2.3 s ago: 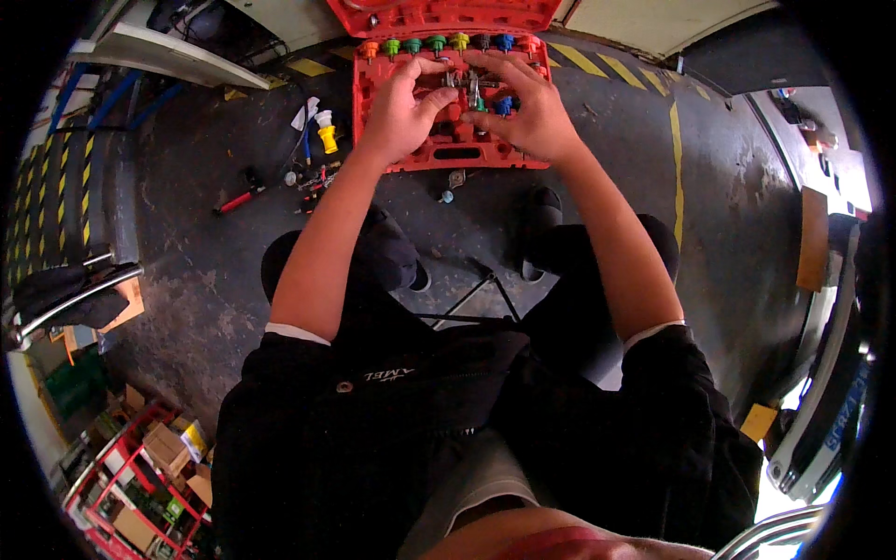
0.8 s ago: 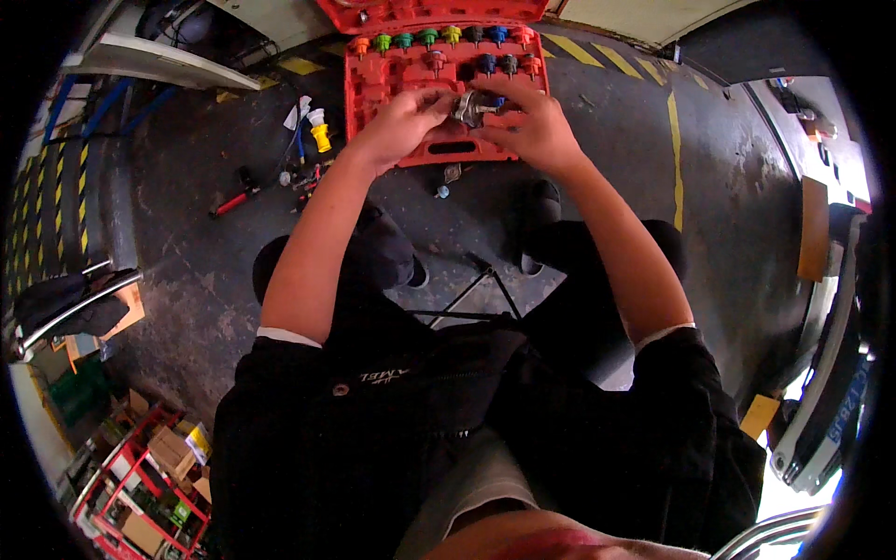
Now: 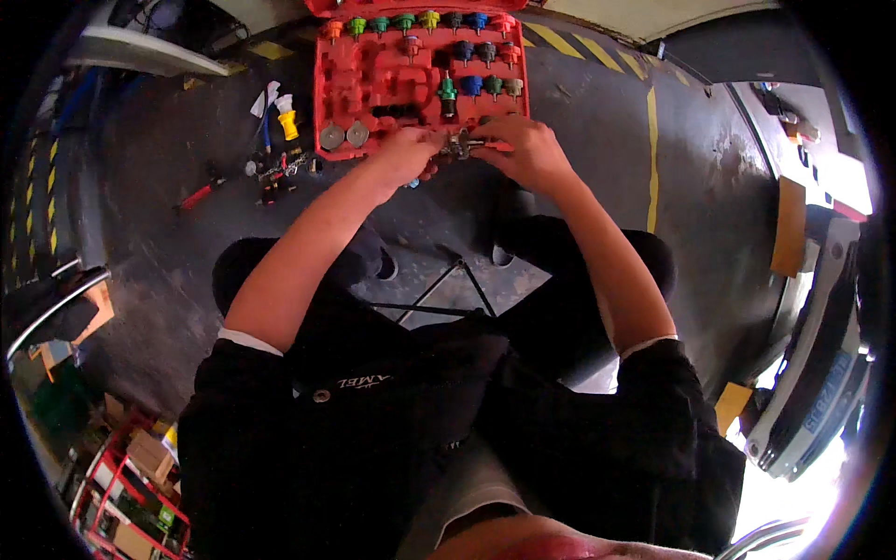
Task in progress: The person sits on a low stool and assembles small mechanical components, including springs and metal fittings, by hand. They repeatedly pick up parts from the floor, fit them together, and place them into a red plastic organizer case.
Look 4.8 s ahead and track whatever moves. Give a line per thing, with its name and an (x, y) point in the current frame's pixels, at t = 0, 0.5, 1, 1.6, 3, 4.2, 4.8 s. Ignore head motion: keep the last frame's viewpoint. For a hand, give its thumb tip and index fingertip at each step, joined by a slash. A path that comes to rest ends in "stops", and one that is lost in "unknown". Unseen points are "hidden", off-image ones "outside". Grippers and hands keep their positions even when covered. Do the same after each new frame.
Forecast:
round silver test adapter with stem: (463, 144) (443, 173) (446, 173) (465, 187) (379, 133) stops
spring-loaded metal radiator cap: (451, 144) (443, 177) (446, 176) (462, 211) hidden hidden hidden
left hand: (446, 131)/(451, 151) (442, 162)/(446, 191) (443, 165)/(450, 189) (471, 223)/(466, 210) (441, 259)/(439, 252) (458, 265)/(456, 258) (457, 268)/(453, 264)
right hand: (480, 152)/(478, 135) (477, 179)/(469, 164) (475, 178)/(471, 163) (482, 188)/(488, 181) (385, 136)/(393, 131) stops

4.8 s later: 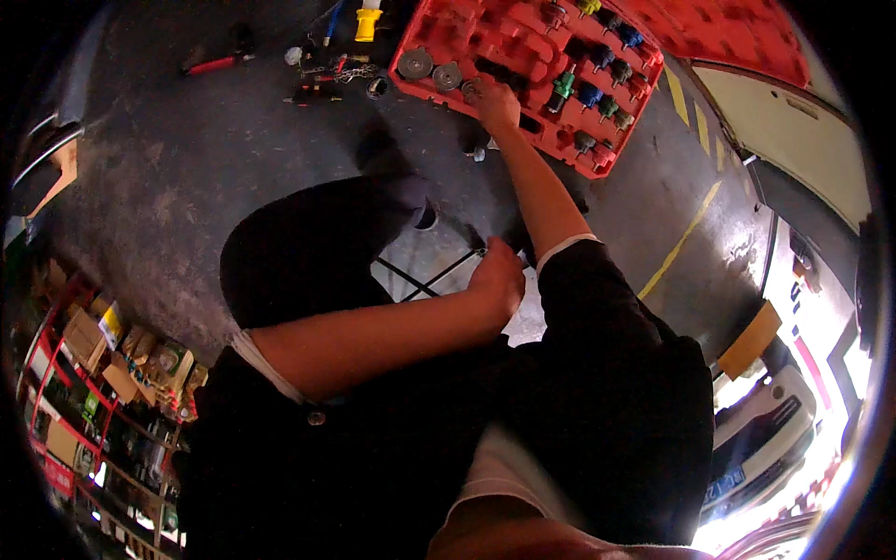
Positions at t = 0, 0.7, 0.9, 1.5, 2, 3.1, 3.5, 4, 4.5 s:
spring-loaded metal radiator cap: hidden hidden hidden hidden hidden (622, 185) (611, 188) (603, 195) (604, 195)
silver test adapter cap with tabs: (496, 140) (496, 140) (496, 140) (498, 139) (513, 154) (635, 204) (624, 200) (620, 212) (616, 204)
left hand: (504, 293)/(499, 283) (505, 287)/(502, 273) (506, 288)/(505, 275) (499, 294)/(500, 278) (511, 256)/(507, 245) (614, 213)/(632, 169) (603, 202)/(628, 174) (590, 200)/(608, 182) (589, 196)/(611, 185)
right hand: (468, 95)/(474, 89) (479, 93)/(478, 78) (500, 116)/(504, 110) (502, 142)/(509, 138) (526, 155)/(528, 150) (627, 218)/(636, 178) (614, 214)/(634, 181) (615, 219)/(631, 197) (618, 215)/(627, 196)

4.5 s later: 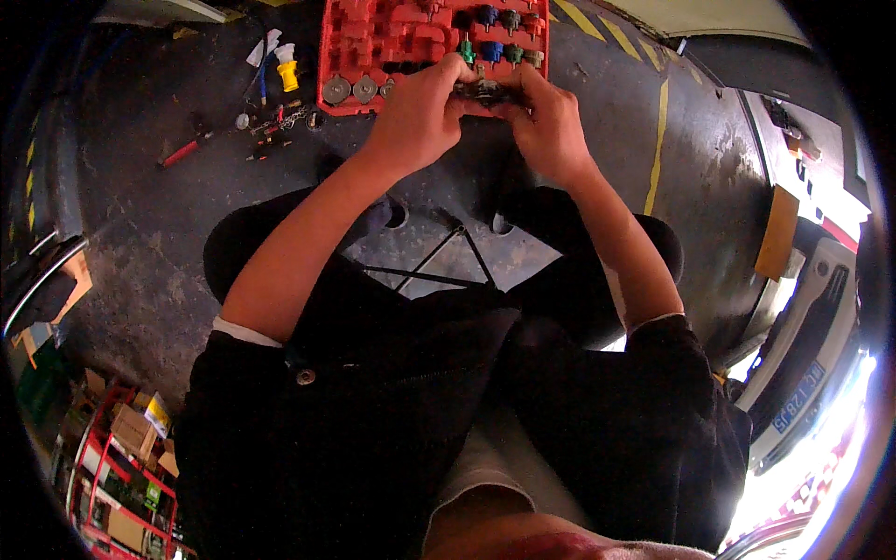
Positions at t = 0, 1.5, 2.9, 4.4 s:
spring-loaded metal radiator cap: (472, 90) (498, 94) (489, 100) (481, 90)
silver test adapter cap with tabs: (490, 92) (513, 104) (505, 108) (498, 95)
left hand: (464, 98)/(468, 76) (499, 117)/(505, 80) (487, 114)/(493, 92) (480, 97)/(482, 90)
right hand: (510, 106)/(503, 85) (524, 95)/(517, 88) (506, 126)/(508, 104) (522, 98)/(521, 79)

